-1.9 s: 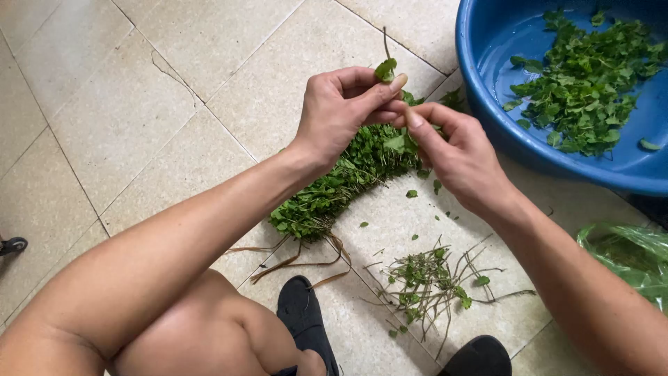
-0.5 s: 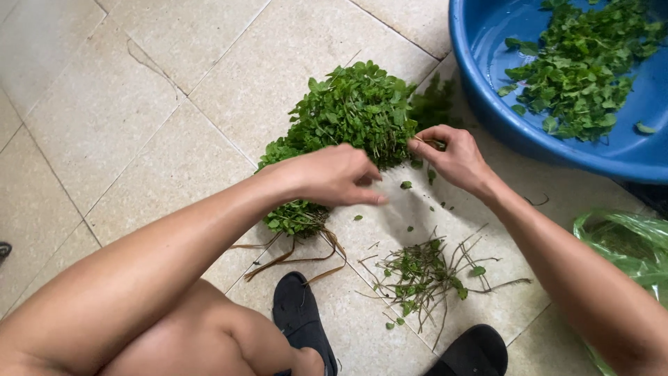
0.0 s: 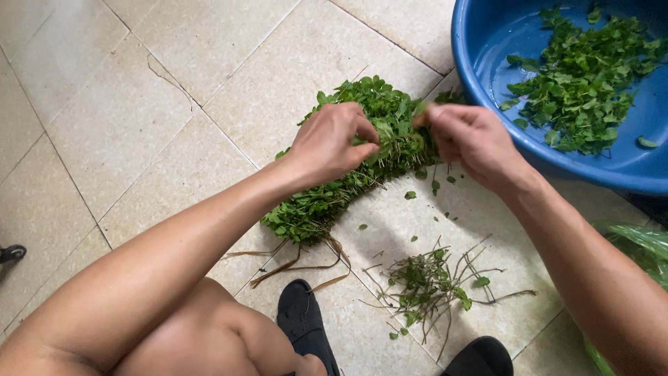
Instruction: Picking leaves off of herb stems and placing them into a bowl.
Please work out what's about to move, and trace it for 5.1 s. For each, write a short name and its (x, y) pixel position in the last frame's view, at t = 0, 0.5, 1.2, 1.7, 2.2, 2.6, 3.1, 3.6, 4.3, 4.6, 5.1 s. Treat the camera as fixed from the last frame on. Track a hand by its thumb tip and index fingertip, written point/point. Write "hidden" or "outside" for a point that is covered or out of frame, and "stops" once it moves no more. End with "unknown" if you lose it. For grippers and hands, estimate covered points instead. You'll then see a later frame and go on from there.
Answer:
herb sprig: (415, 115) (393, 147) (375, 115) (380, 118) (383, 121) (384, 113) (387, 114) (392, 100) hidden hidden hidden
left hand: (373, 150)/(372, 144) (391, 144)/(391, 138) (377, 119)/(374, 123) (379, 115)/(382, 116) (385, 113)/(386, 119) (386, 105)/(378, 97) (384, 104)/(379, 101) (382, 94)/(383, 87) (401, 218)/(395, 187) (388, 208)/(385, 179) (393, 117)/(391, 113)
right hand: (434, 111)/(418, 128) (415, 118)/(391, 112) (431, 113)/(423, 136) (387, 131)/(379, 138) (388, 133)/(376, 139) (401, 123)/(386, 129) (392, 125)/(384, 131) (414, 107)/(405, 123) (444, 144)/(433, 150) (541, 50)/(538, 51) (449, 120)/(448, 121)

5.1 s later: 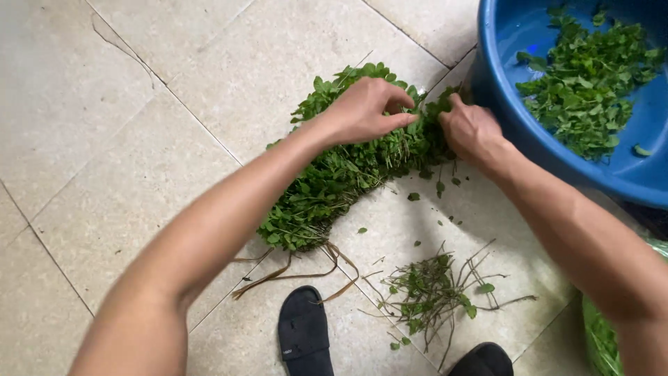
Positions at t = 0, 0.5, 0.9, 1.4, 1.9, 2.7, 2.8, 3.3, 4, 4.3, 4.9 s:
herb sprig: (444, 108) (440, 116) (417, 136) (427, 131) (418, 145) (426, 153) (422, 159) (412, 144) (426, 170) hidden hidden
handful of picked herb leaves: hidden hidden hidden hidden hidden hidden hidden hidden (429, 186) (475, 179) (486, 184)
left hand: (408, 122)/(404, 116) (377, 116)/(384, 115) (420, 124)/(427, 122) (420, 121)/(424, 142) (415, 117)/(425, 123) (419, 161)/(420, 155) (407, 164)/(415, 156) (404, 140)/(404, 138) (423, 164)/(424, 164) (439, 249)/(424, 250) (432, 111)/(426, 115)
right hand: (453, 126)/(451, 126) (449, 123)/(452, 117) (424, 141)/(430, 139) (432, 130)/(421, 136) (425, 144)/(409, 150) (430, 155)/(439, 159) (432, 164)/(439, 163) (449, 148)/(434, 138) (433, 169)/(427, 179) (483, 157)/(473, 170) (487, 161)/(470, 165)

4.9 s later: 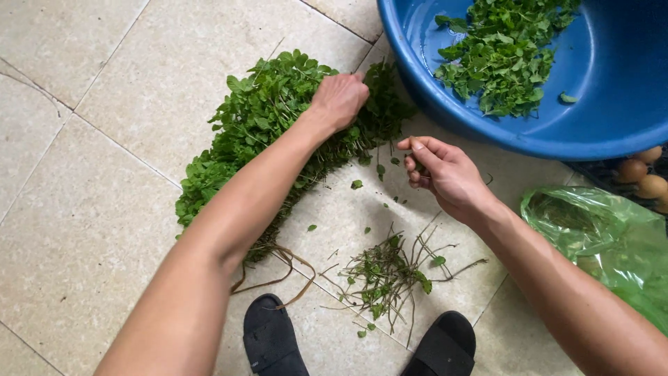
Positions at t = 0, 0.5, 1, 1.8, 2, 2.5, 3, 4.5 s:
herb sprig: hidden (368, 142) (357, 170) (356, 148) (361, 149) hidden hidden hidden
herb sprig: hidden hidden hidden hidden hidden hidden (384, 103) (370, 155)
handful of picked herb leaves: (420, 166) hidden hidden hidden (382, 156) (447, 132) (436, 143) hidden
left hand: (355, 92)/(351, 98) (357, 147)/(359, 141) (353, 173)/(349, 173) (349, 150)/(350, 142) (348, 157)/(351, 151) (351, 130)/(369, 138) (381, 103)/(378, 102) (360, 126)/(361, 124)
right hand: (416, 143)/(401, 150) (386, 128)/(374, 114) (368, 158)/(381, 169) (357, 151)/(350, 164) (383, 135)/(374, 147) (438, 106)/(424, 109) (426, 111)/(418, 123) (374, 144)/(371, 145)

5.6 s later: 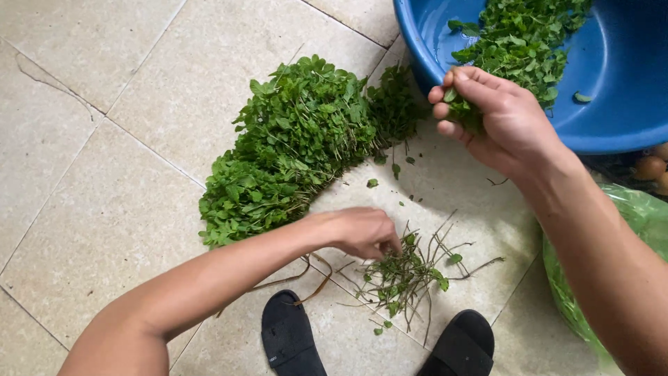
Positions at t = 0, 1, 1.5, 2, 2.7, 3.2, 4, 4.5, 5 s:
herb sprig: hidden (389, 107) (373, 112) (370, 113) (372, 124) (369, 114) hidden hidden hidden
herb sprig: hidden hidden hidden hidden hidden hidden hidden (410, 108) (388, 111)
handful of picked herb leaves: (462, 110) (441, 114) hidden hidden (413, 127) (432, 118) (460, 104) (468, 106) (450, 112)
left hand: (382, 238)/(377, 244) (375, 82)/(379, 85) (356, 94)/(363, 97) (365, 90)/(366, 95) (366, 102)/(366, 103) (356, 92)/(356, 91) (394, 240)/(397, 221) (399, 124)/(402, 127) (350, 81)/(352, 79)
right hand: (459, 73)/(448, 78) (431, 88)/(411, 92) (392, 98)/(382, 102) (382, 116)/(374, 119) (378, 130)/(378, 119) (383, 111)/(370, 123) (458, 63)/(448, 78) (458, 79)/(439, 84) (435, 96)/(414, 93)

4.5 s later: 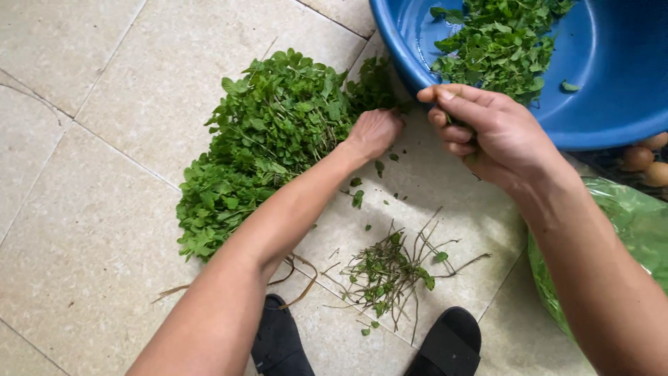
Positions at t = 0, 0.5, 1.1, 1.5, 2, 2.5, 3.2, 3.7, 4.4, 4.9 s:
herb sprig: (400, 112) (372, 126) (347, 127) hidden hidden hidden hidden hidden hidden hidden
small clump of herb sprigs: (376, 87) (376, 87) (376, 87) (376, 87) (379, 100) (363, 117) (360, 96) (350, 87) (345, 124) hidden
handful of picked herb leaves: (455, 122) (436, 129) (385, 137) (462, 123) (466, 129) (463, 128) (453, 130) (453, 135) (406, 152) (344, 109)
left hand: (389, 128)/(392, 131) (330, 95)/(333, 92) (309, 96)/(311, 95) (384, 263)/(392, 238) (410, 144)/(416, 132) (319, 122)/(322, 120) (383, 120)/(383, 115) (340, 88)/(344, 65) (288, 145)/(277, 138) (286, 144)/(289, 136)
right hand: (445, 94)/(425, 98) (420, 112)/(399, 107) (361, 139)/(356, 147) (455, 77)/(451, 94) (455, 99)/(443, 108) (453, 100)/(443, 110) (443, 100)/(435, 115) (441, 104)/(435, 118) (388, 138)/(372, 148) (328, 149)/(313, 111)

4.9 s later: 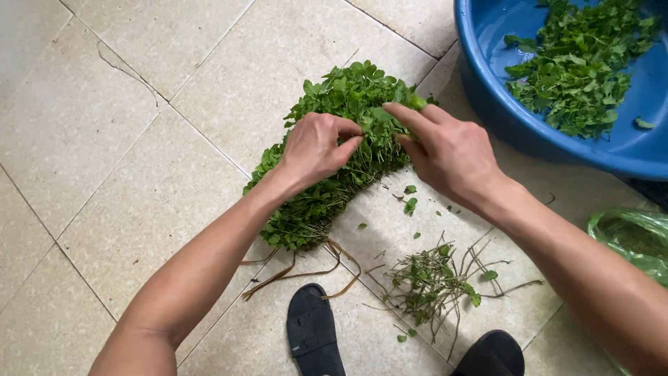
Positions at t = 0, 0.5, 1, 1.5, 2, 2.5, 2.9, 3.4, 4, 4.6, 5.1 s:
herb sprig: (378, 125) (401, 137) (428, 146) (414, 142) (410, 151) (415, 130) (405, 136) (409, 128) (408, 127) (390, 115) (409, 117)
handful of picked herb leaves: (420, 107) (444, 129) (468, 151) (470, 141) (442, 147) (440, 143) (437, 140) (458, 121) (442, 140) (435, 143) (454, 127)
left hand: (355, 138)/(357, 133) (388, 134)/(383, 137) (406, 226)/(383, 226) (404, 124)/(408, 125) (404, 127)/(406, 130) (395, 107)/(391, 109) (397, 114)/(396, 120) (390, 100)/(391, 98) (394, 97)/(401, 94) (388, 99)/(387, 94) (394, 103)/(397, 95)
right hand: (399, 142)/(390, 106) (407, 150)/(414, 141) (430, 157)/(430, 160) (439, 133)/(437, 117) (415, 147)/(417, 138) (435, 105)/(427, 121) (406, 137)/(400, 131) (433, 115)/(419, 127) (407, 136)/(402, 142) (406, 138)/(402, 127) (425, 121)/(409, 131)

